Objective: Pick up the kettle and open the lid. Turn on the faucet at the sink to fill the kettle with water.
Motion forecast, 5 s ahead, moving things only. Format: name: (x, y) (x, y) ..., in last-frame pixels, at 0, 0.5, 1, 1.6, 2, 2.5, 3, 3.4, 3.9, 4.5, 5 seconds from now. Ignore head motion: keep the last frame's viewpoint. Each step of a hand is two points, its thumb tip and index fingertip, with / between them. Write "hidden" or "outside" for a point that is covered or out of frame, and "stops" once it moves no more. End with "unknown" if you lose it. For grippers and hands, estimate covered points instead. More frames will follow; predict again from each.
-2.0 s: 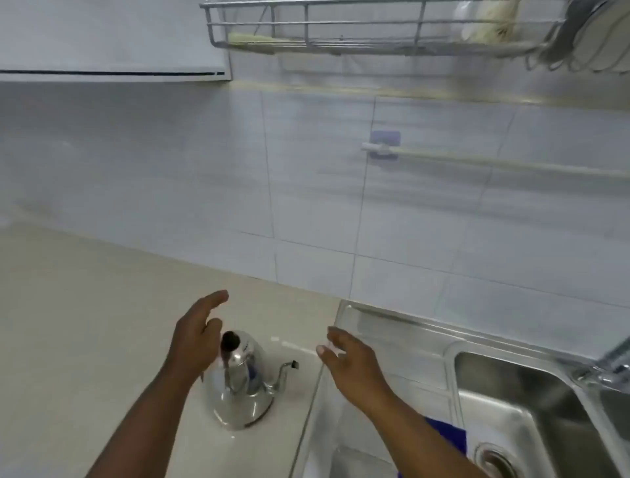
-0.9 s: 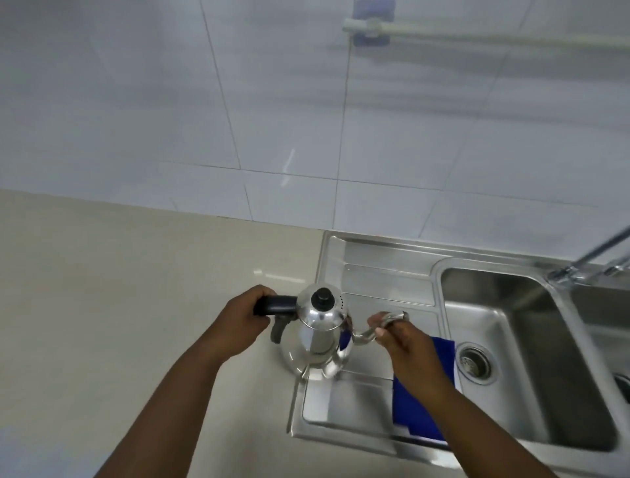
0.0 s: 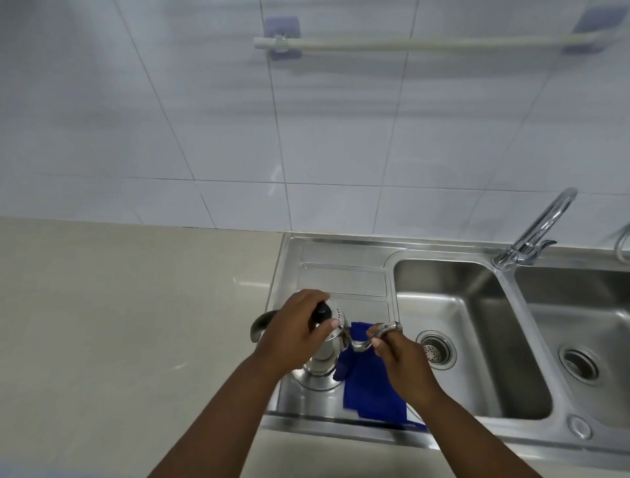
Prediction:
steel gooseneck kettle: (321, 357) (324, 359) (320, 350) (314, 348) (314, 347) (320, 337) (459, 324) (499, 321) (496, 296) (494, 292) (490, 290)
steel lid with black knob: (324, 316) (323, 316) (312, 303) (213, 358) (211, 362) (203, 361) stops
chrome faucet lever: (539, 248) (539, 248) (539, 248) (539, 248) (539, 248) (539, 248) (539, 248) (539, 248) (549, 247) (551, 256) (551, 256)
left hand: (333, 319)/(329, 294) (327, 311)/(325, 295) (301, 293)/(306, 280) (208, 360)/(204, 343) (213, 355)/(203, 329) (275, 313)/(280, 293) (405, 298)/(412, 280) (452, 301)/(454, 292) (455, 283)/(452, 274) (451, 278)/(450, 270) (450, 275)/(449, 266)
right hand: (374, 341)/(367, 333) (375, 341)/(367, 334) (376, 342)/(368, 336) (372, 337)/(367, 338) (372, 338)/(366, 337) (381, 330)/(373, 327) (524, 322)/(515, 315) (569, 305)/(557, 292) (568, 258)/(554, 244) (544, 287)/(538, 280) (540, 281)/(531, 277)

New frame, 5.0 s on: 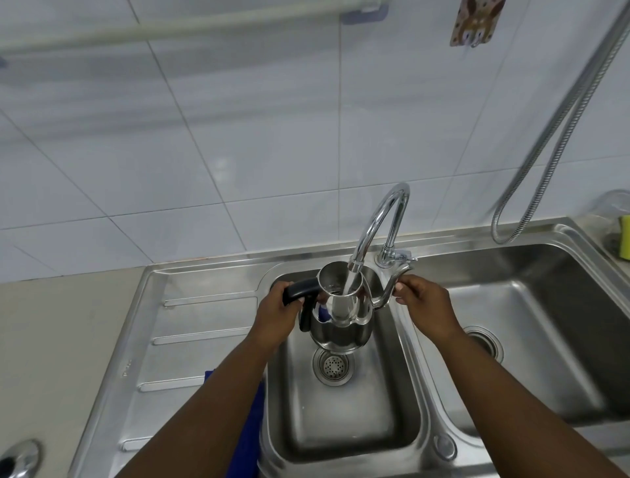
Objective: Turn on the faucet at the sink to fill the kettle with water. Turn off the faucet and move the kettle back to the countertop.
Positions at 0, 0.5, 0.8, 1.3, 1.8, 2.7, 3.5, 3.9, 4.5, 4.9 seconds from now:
steel gooseneck kettle: (343, 310) (340, 310) (340, 311) (341, 310) (344, 310) (335, 314) (141, 421) (103, 440) (127, 430) (128, 429)
chrome faucet lever: (407, 258) (407, 258) (407, 258) (407, 258) (408, 257) (406, 244) stops
left hand: (300, 300)/(299, 289) (298, 300)/(296, 288) (298, 300)/(297, 288) (299, 300)/(298, 289) (301, 301)/(299, 290) (291, 305)/(290, 292) (84, 408)/(91, 380) (56, 426)/(63, 397) (18, 462)/(21, 422) outside
right hand: (399, 288)/(390, 284) (397, 288)/(389, 285) (396, 287)/(388, 285) (397, 287)/(389, 284) (402, 304)/(409, 264) (383, 302)/(377, 286) (216, 398)/(211, 386) (173, 420)/(158, 413) (184, 418)/(186, 402) (184, 418)/(187, 403)

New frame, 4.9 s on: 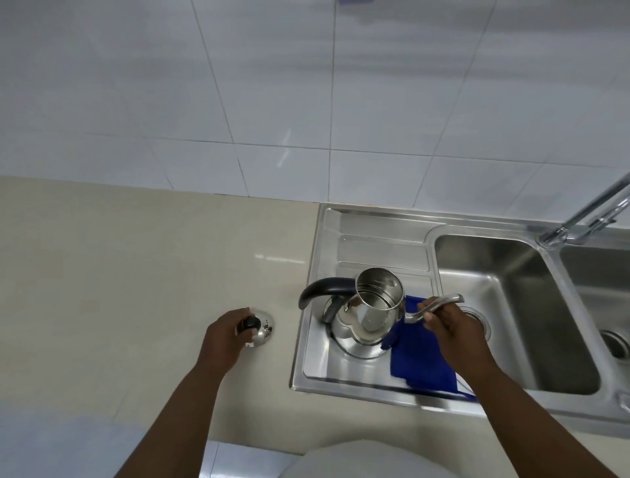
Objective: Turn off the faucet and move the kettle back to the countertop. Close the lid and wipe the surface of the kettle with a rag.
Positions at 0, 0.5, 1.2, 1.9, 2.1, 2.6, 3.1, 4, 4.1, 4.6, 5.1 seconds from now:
steel gooseneck kettle: (367, 316) (367, 324) (369, 323) (372, 324) (371, 325) (383, 324) (379, 327) (386, 318) (388, 319) (382, 320) (375, 322)
steel lid with black knob: (255, 327) (380, 286) (386, 286) (386, 289) stops
blue rag: (421, 353) (421, 353) (421, 353) (421, 353) (421, 353) (421, 342) (394, 325) (386, 347) (386, 347) (386, 344) (393, 310)
left hand: (253, 337)/(251, 316) (376, 285)/(379, 260) (387, 283)/(387, 259) (386, 288)/(385, 279) (388, 290)/(392, 275) (387, 288)/(391, 270) (387, 288)/(392, 271) (379, 282)/(390, 268) (383, 285)/(391, 271) (409, 319)/(393, 265) (407, 306)/(382, 253)
right hand: (428, 316)/(424, 306) (426, 314)/(422, 306) (427, 315)/(423, 305) (422, 300)/(415, 292) (407, 280)/(401, 276) (409, 349)/(432, 322) (412, 301)/(398, 295) (399, 342)/(414, 322) (404, 335)/(414, 318) (413, 320)/(403, 304) (420, 302)/(408, 279)

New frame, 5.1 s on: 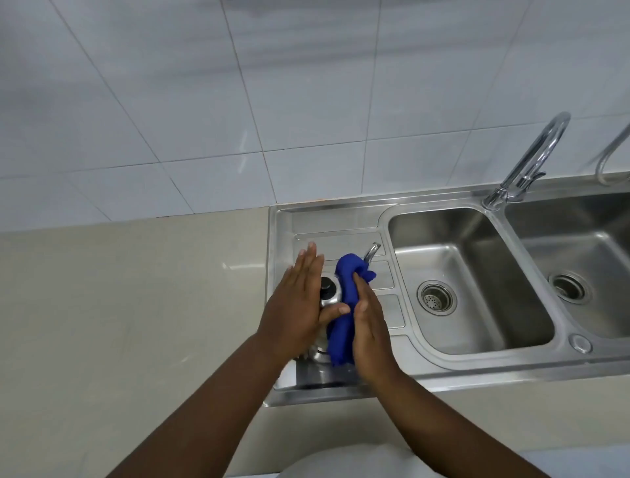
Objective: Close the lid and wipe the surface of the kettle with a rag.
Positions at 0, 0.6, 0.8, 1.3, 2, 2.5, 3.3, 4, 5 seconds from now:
blue rag: (346, 306) (335, 293) (336, 291) (348, 297) (355, 293) (356, 287) (349, 286) (333, 321) (394, 338)
left hand: (349, 303)/(322, 252) (341, 286)/(320, 248) (339, 287)/(316, 247) (349, 285)/(297, 249) (364, 302)/(306, 255) (361, 313)/(321, 246) (357, 297)/(315, 264) (333, 297)/(312, 260) (331, 302)/(327, 256)
right hand: (361, 296)/(353, 272) (349, 288)/(339, 261) (356, 265)/(335, 256) (326, 239)/(319, 277) (365, 307)/(343, 278) (350, 297)/(334, 275) (357, 257)/(326, 265) (337, 334)/(349, 297) (390, 371)/(391, 323)

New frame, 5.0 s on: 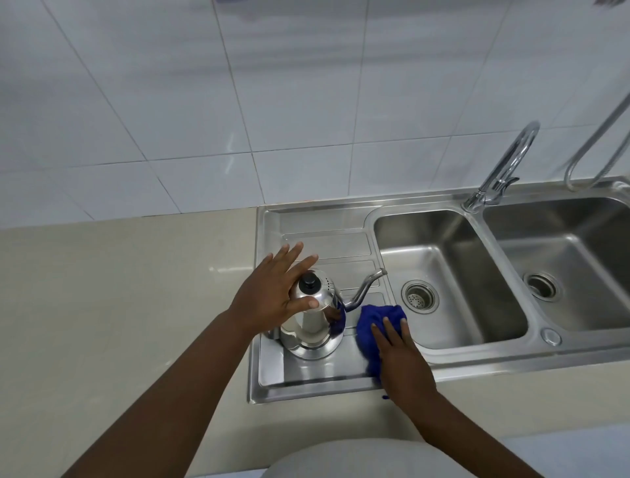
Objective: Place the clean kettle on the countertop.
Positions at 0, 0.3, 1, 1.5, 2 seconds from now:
steel gooseneck kettle: (312, 323) (312, 323) (281, 313) (185, 316) (172, 319)
blue rag: (379, 333) (375, 323) (331, 327) stops
left hand: (319, 298)/(314, 254) (319, 298)/(319, 250) (228, 311)/(231, 293) (127, 316)/(129, 296) (115, 319)/(119, 294)
right hand: (375, 367)/(376, 320) (361, 339)/(370, 309) (345, 292)/(336, 283) (243, 294)/(234, 285) (225, 301)/(219, 292)

